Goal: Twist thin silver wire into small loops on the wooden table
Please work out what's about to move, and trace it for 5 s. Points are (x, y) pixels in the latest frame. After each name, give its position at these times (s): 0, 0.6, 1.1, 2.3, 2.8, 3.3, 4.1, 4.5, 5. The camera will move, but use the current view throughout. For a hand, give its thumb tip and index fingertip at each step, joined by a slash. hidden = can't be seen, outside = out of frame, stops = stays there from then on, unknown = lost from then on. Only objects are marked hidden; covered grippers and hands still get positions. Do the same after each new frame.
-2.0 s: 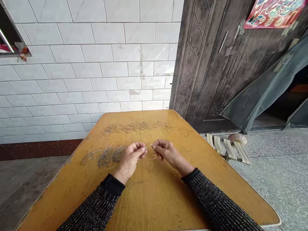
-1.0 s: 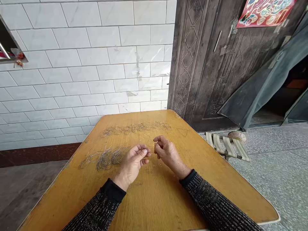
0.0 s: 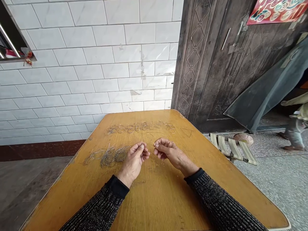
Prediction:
thin silver wire loop: (150, 149) (151, 150) (150, 147) (156, 151) (156, 152) (151, 157) (156, 145) (154, 153) (155, 162)
left hand: (146, 146)/(146, 146) (147, 147)/(150, 147) (147, 147)/(148, 146) (150, 149)/(151, 147) (148, 149)/(149, 155) (148, 149)/(147, 155) (151, 152)/(150, 159) (153, 157)/(152, 164) (156, 163)/(154, 170)
right hand: (154, 145)/(156, 148) (153, 149)/(155, 152) (154, 145)/(155, 149) (151, 149)/(153, 151) (150, 149)/(153, 147) (153, 152)/(154, 153) (161, 137)/(159, 136) (160, 145)/(153, 142) (161, 148)/(150, 148)

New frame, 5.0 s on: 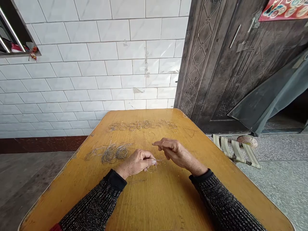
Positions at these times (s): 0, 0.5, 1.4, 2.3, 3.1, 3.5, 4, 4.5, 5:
thin silver wire loop: (157, 160) (157, 165) (156, 157) (154, 157) (156, 156) (152, 151) stops
left hand: (157, 161)/(156, 168) (158, 168)/(157, 174) (160, 160)/(152, 167) (159, 160)/(152, 168) (156, 156)/(155, 162) (153, 148)/(152, 154) (150, 147)/(153, 145) (151, 149)/(151, 149) (151, 148)/(150, 150)
right hand: (163, 147)/(152, 146) (160, 152)/(152, 160) (156, 154)/(154, 154) unknown

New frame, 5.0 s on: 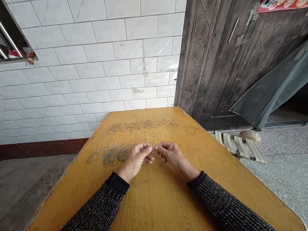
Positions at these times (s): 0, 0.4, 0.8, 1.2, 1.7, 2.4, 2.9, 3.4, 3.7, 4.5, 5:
left hand: (153, 148)/(152, 150) (152, 147)/(151, 151) (153, 148)/(153, 151) (150, 151)/(152, 147) (149, 149)/(150, 147) (147, 146)/(151, 152) (149, 146)/(152, 151) (147, 143)/(152, 148) (154, 151)/(154, 156) stops
right hand: (154, 147)/(158, 153) (154, 147)/(158, 154) (153, 150)/(159, 155) (153, 155)/(159, 158) (153, 155)/(160, 159) (155, 161)/(158, 163) (155, 161)/(159, 164) (154, 152)/(160, 156) (154, 150)/(158, 154) stops

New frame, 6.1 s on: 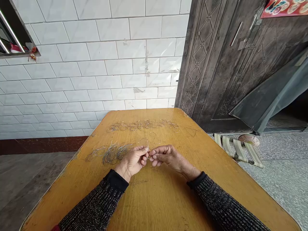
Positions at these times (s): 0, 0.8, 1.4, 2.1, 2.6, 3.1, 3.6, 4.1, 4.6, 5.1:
thin silver wire loop: (149, 153) (152, 151) (160, 141) (159, 141) (157, 140) (159, 137) (158, 136) (162, 134) (161, 131) hidden
left hand: (149, 149)/(147, 151) (150, 149)/(149, 146) (149, 149)/(149, 147) (155, 161)/(160, 163) (132, 141)/(137, 139) (146, 143)/(151, 142) (144, 145)/(150, 145) (144, 146)/(150, 146) (148, 148)/(154, 148) (149, 149)/(155, 148)
right hand: (152, 156)/(150, 157) (154, 149)/(154, 153) (164, 138)/(166, 143) (164, 140)/(162, 138) (158, 140)/(155, 134) (161, 137)/(160, 139) (160, 135)/(160, 140) (164, 132)/(165, 138) (161, 132)/(159, 135) (168, 133)/(167, 137)

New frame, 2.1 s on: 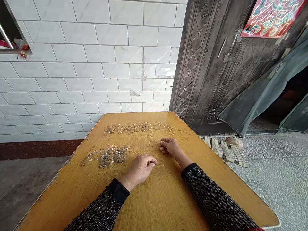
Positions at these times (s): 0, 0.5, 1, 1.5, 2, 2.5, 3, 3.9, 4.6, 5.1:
thin silver wire loop: (156, 144) (154, 143) (156, 140) (155, 139) (159, 137) (158, 134) hidden hidden hidden hidden
thin silver wire strand: (148, 141) (148, 141) (148, 141) (148, 141) (148, 141) (148, 141) (148, 141) (159, 138) (161, 136) (154, 145)
left hand: (153, 164)/(158, 166) (130, 144)/(135, 142) (143, 146)/(149, 145) (142, 148)/(147, 148) (142, 149)/(148, 149) (145, 151)/(151, 151) (147, 152)/(153, 151) (163, 140)/(159, 136) (162, 135)/(162, 131) (154, 147)/(156, 144)
right hand: (161, 143)/(159, 141) (155, 143)/(152, 137) (158, 140)/(157, 142) (157, 138)/(157, 143) (161, 135)/(162, 141) (158, 135)/(156, 138) (164, 137)/(163, 140) (178, 138)/(176, 143) (175, 138)/(173, 142) (166, 142)/(164, 144)

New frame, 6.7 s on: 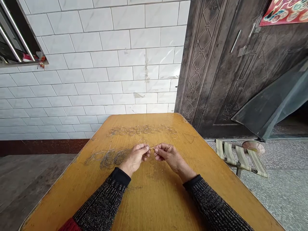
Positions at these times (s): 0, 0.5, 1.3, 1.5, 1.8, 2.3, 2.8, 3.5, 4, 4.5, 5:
thin silver wire strand: (152, 150) (150, 149) (152, 153) (153, 153) (155, 153) (154, 153) (155, 154) (155, 154) (154, 152) (154, 154) (159, 154)
left hand: (150, 148)/(149, 150) (150, 145)/(150, 148) (154, 150)/(152, 154) (153, 150)/(153, 153) (155, 152)/(154, 152) (156, 152)/(155, 154) (153, 148)/(152, 150) (154, 149)/(154, 149) (153, 147)/(152, 149) (151, 147)/(150, 147) (160, 154)/(159, 154)
right hand: (155, 149)/(155, 152) (152, 152)/(151, 155) (152, 160)/(152, 164) (155, 153)/(156, 156) (159, 150)/(157, 155) (154, 151)/(154, 152) (155, 149)/(156, 152) (155, 149)/(157, 152) (155, 153)/(158, 152) (156, 154)/(158, 153) (157, 146)/(158, 151)

